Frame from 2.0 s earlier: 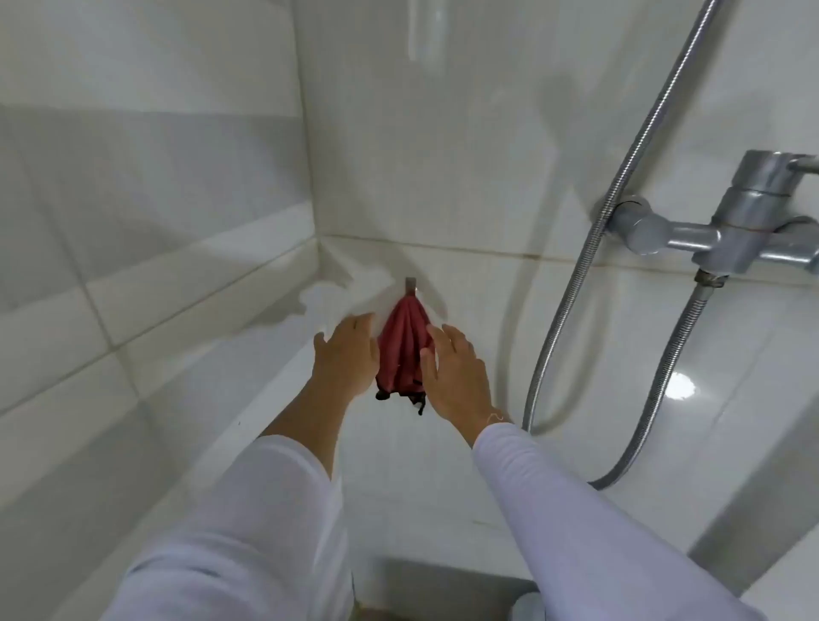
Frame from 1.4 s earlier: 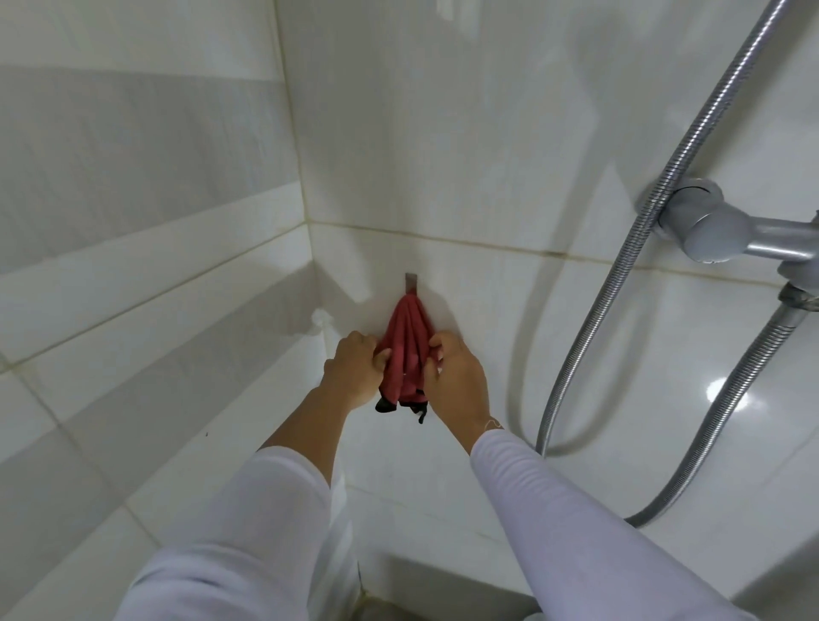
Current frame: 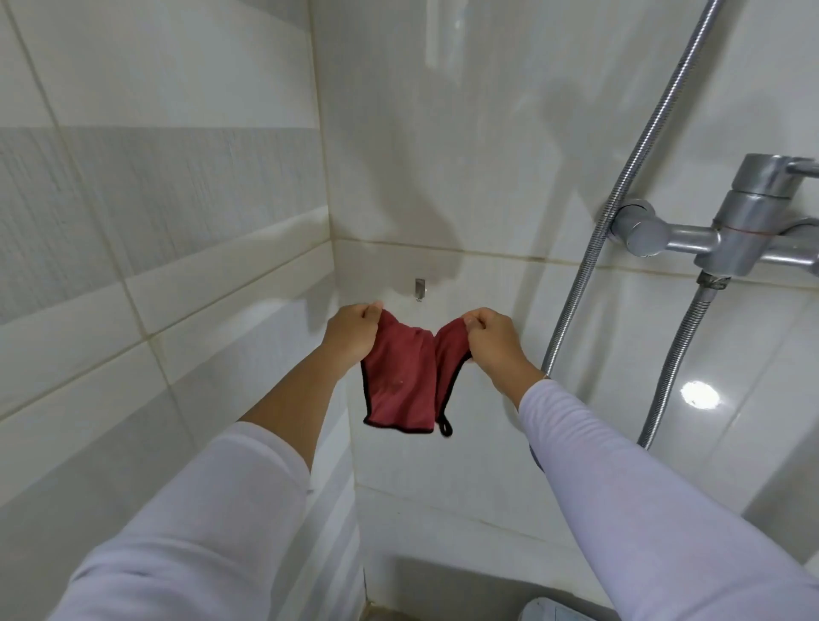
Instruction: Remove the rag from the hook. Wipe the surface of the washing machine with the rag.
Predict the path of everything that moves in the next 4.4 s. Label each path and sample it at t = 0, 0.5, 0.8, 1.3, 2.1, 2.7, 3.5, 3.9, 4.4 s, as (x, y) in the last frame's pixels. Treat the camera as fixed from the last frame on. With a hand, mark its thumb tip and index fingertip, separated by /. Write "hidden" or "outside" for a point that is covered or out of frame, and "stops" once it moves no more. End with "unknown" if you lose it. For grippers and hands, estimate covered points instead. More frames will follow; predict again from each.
red rag with black trim: (409, 371) (461, 408) (522, 439) (655, 506) outside outside outside outside outside
left hand: (376, 299)/(376, 331) (472, 390)/(466, 357) (516, 394)/(530, 375) (631, 454)/(622, 455) outside outside outside outside outside
right hand: (470, 319)/(455, 323) (479, 348)/(463, 346) (554, 380)/(566, 364) (663, 539)/(652, 512) outside/(657, 609) outside outside outside outside

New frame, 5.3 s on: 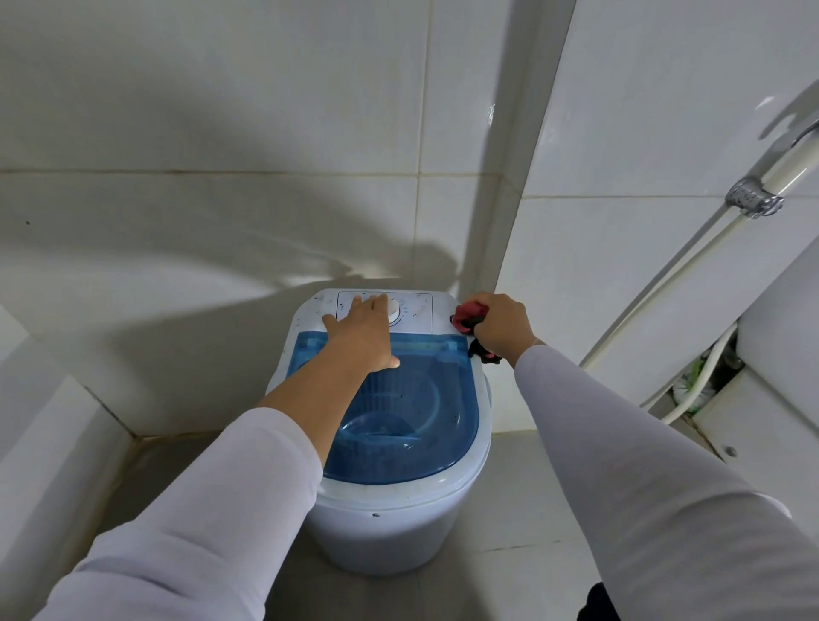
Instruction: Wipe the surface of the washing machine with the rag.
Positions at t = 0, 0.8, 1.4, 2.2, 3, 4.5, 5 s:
red rag with black trim: (471, 320) (486, 382) (517, 419) (483, 459) (383, 502) (330, 499) (303, 420)
left hand: (397, 362)/(382, 292) (395, 361)/(382, 294) (401, 391)/(377, 304) (383, 451)/(362, 349) (381, 447)/(334, 351) (343, 504)/(245, 440) (330, 501)/(239, 449)
right hand: (492, 323)/(459, 309) (502, 388)/(471, 387) (543, 420)/(497, 407) (492, 463)/(464, 445) (375, 516)/(376, 486) (332, 488)/(301, 479) (324, 401)/(272, 411)

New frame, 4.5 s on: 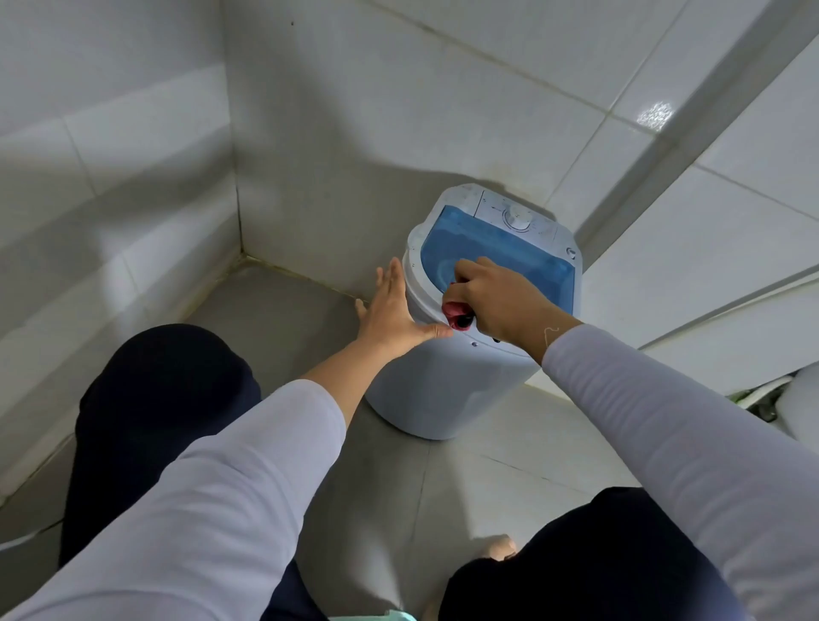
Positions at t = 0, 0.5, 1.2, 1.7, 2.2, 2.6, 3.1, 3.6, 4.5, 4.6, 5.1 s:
red rag with black trim: (458, 314) (464, 250) (436, 279) (424, 245) (443, 194) (433, 224) (441, 210) (461, 187) (482, 216) (487, 205) (500, 186)
left hand: (456, 328)/(394, 257) (455, 317)/(391, 260) (458, 314)/(396, 257) (460, 315)/(401, 254) (448, 289)/(389, 243) (432, 264)/(382, 207) (433, 268)/(387, 210) (434, 268)/(391, 211) (434, 268)/(390, 209) (433, 268)/(393, 207) (430, 271)/(425, 208)
right hand: (465, 305)/(441, 292) (487, 242)/(445, 233) (457, 285)/(438, 300) (442, 237)/(416, 253) (464, 195)/(431, 184) (426, 227)/(415, 220) (457, 208)/(431, 213) (476, 188)/(457, 195) (485, 214)/(464, 215) (493, 203)/(469, 200) (501, 185)/(505, 189)

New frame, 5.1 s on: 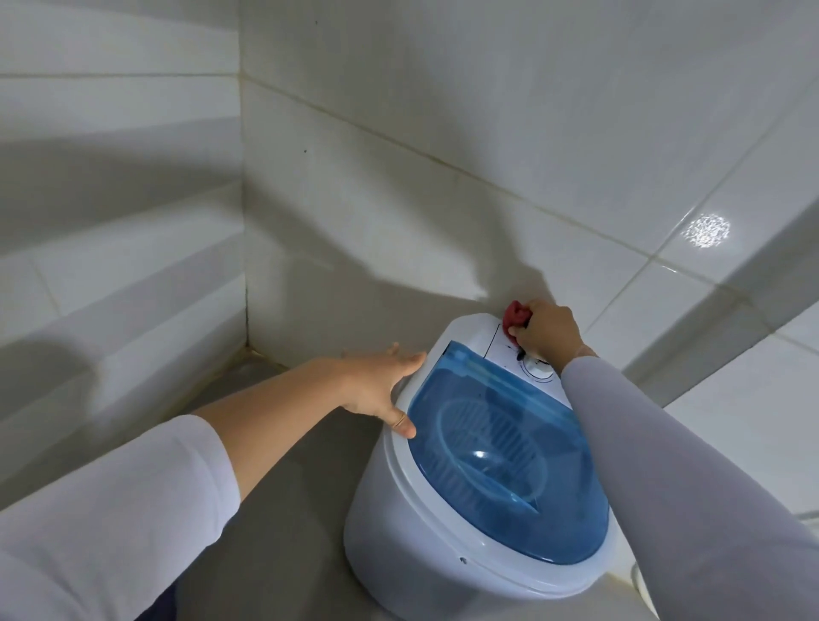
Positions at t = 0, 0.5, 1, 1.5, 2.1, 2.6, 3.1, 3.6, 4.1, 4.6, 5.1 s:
red rag with black trim: (517, 321) (503, 350) (539, 310) (522, 332) (568, 358) (560, 379) (588, 360) (538, 337) (512, 351) (542, 366) (474, 335)
left hand: (416, 435)/(423, 345) (414, 435)/(423, 349) (417, 428)/(434, 339) (408, 429)/(441, 340) (410, 429)/(438, 342) (413, 430)/(437, 344) (413, 429)/(433, 343) (411, 428)/(434, 342) (412, 427)/(432, 343) (416, 421)/(419, 346) (416, 438)/(406, 367)
right hand: (518, 322)/(523, 324) (512, 352)/(494, 345) (552, 311)/(529, 290) (546, 329)/(508, 321) (581, 365)/(566, 357) (567, 382)/(565, 381) (578, 347)/(581, 338) (542, 339)/(543, 344) (528, 349)/(509, 343) (545, 369)/(532, 358) (501, 343)/(460, 320)

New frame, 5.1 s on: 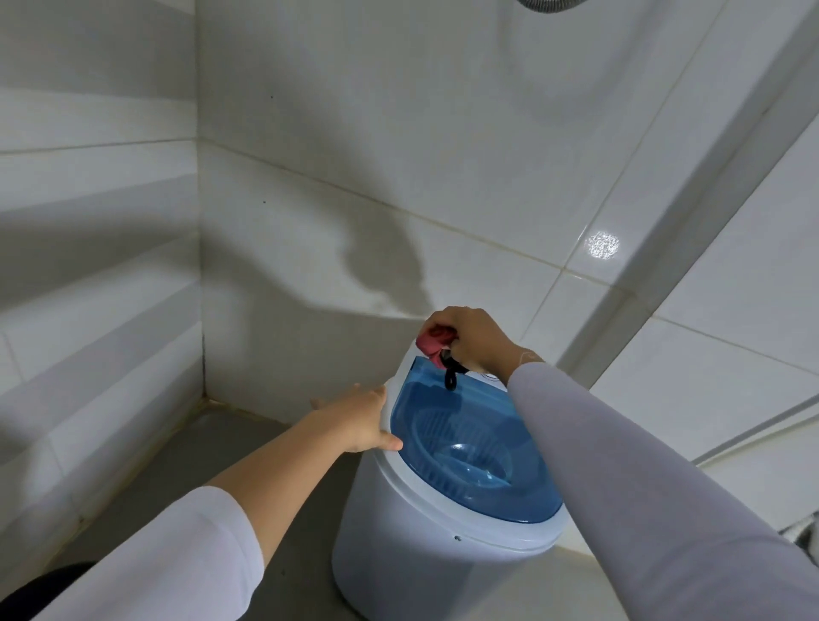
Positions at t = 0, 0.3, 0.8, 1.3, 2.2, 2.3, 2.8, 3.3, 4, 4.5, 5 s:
red rag with black trim: (439, 346) (419, 353) (435, 359) (451, 376) (527, 410) (532, 413) (514, 378) (407, 377) (446, 400) (499, 423) (555, 444)
right hand: (462, 349)/(425, 335) (411, 367)/(412, 369) (416, 364)/(419, 355) (442, 379)/(442, 369) (528, 413)/(525, 404) (535, 414)/(531, 408) (514, 380)/(505, 380) (401, 378)/(406, 367) (443, 398)/(443, 390) (496, 423)/(490, 416) (554, 442)/(542, 442)

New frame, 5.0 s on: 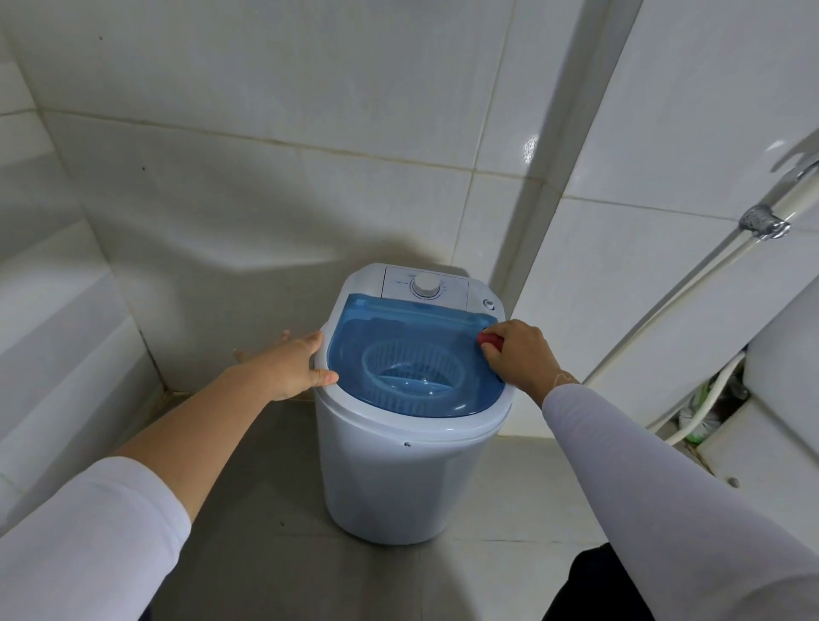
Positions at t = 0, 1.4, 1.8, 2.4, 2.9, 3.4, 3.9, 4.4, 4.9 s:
red rag with black trim: (490, 342) (364, 351) (412, 355) (473, 364) (502, 369) (350, 350) (364, 382) (440, 398) (490, 389)
left hand: (337, 370)/(320, 324) (344, 387)/(316, 333) (344, 387)/(316, 332) (343, 388)/(315, 332) (343, 370)/(317, 333) (337, 341)/(330, 311) (336, 342)/(331, 313) (341, 350)/(324, 323) (352, 360)/(327, 323)
right hand: (487, 339)/(480, 344) (354, 349)/(361, 343) (407, 358)/(406, 346) (466, 363)/(466, 360) (495, 367)/(488, 363) (338, 348)/(338, 339) (350, 384)/(349, 365) (429, 405)/(424, 382) (482, 394)/(475, 379)

